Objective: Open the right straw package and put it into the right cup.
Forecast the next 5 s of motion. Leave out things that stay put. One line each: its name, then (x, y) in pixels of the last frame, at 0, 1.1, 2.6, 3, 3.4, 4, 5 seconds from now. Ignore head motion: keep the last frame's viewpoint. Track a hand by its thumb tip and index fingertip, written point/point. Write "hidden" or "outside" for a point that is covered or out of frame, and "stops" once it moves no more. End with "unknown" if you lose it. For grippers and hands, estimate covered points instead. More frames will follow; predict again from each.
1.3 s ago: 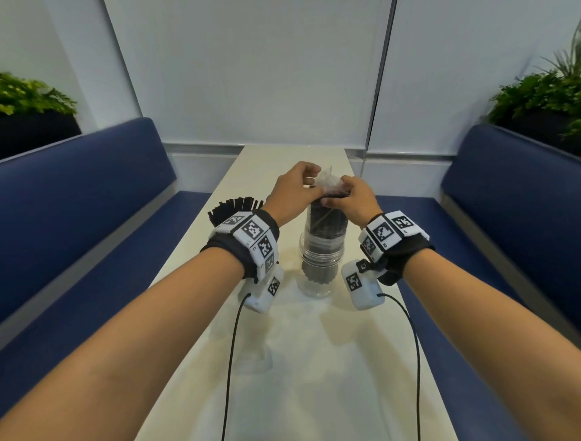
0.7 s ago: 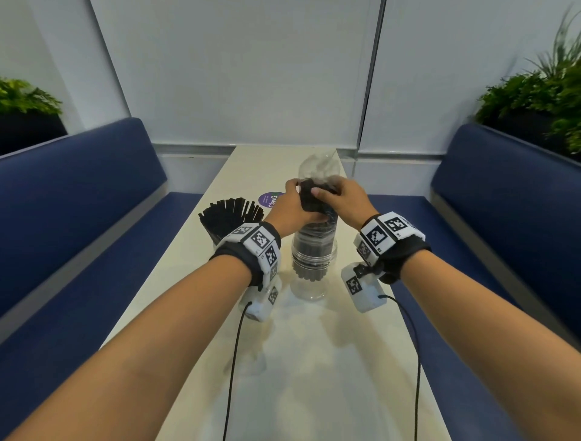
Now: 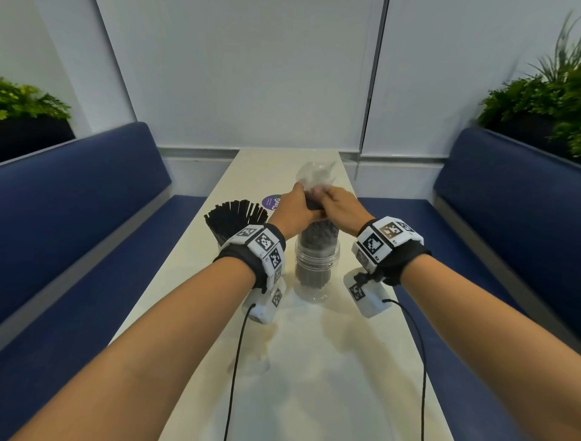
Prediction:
bundle of black straws: (317, 238) (318, 244) (312, 253) (312, 255) (312, 255) (312, 255) (312, 246)
clear plastic straw wrapper: (318, 216) (319, 211) (314, 204) (311, 175) (268, 218) (311, 351) (311, 351)
left hand: (329, 211)/(310, 187) (307, 193)/(306, 158) (314, 165)/(309, 181) (303, 161)/(280, 167) (258, 226)/(264, 216) (262, 299)/(260, 270) (325, 252)/(303, 212)
right hand: (316, 185)/(309, 190) (326, 198)/(335, 195) (310, 207)/(317, 197) (329, 160)/(327, 153) (286, 222)/(284, 180) (273, 362)/(270, 306) (302, 235)/(321, 203)

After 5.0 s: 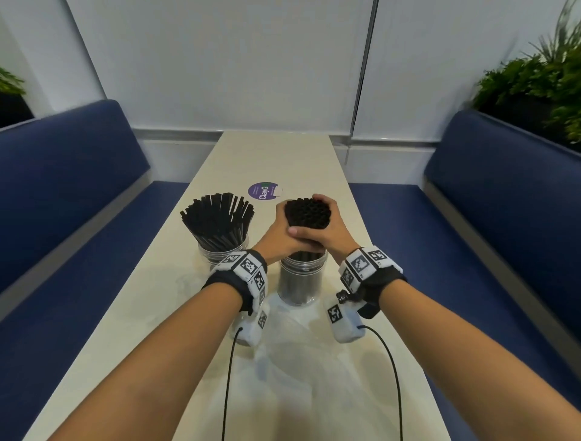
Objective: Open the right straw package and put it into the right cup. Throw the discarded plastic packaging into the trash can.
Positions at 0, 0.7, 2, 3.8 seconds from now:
clear plastic straw wrapper: (304, 364) (304, 364) (241, 272) (18, 389)
left hand: (319, 253)/(293, 206) (309, 252)/(262, 181) (227, 285)/(244, 286) (15, 364)/(62, 332)
right hand: (293, 234)/(314, 197) (318, 223)/(354, 180) (257, 278)/(253, 264) (80, 363)/(58, 343)

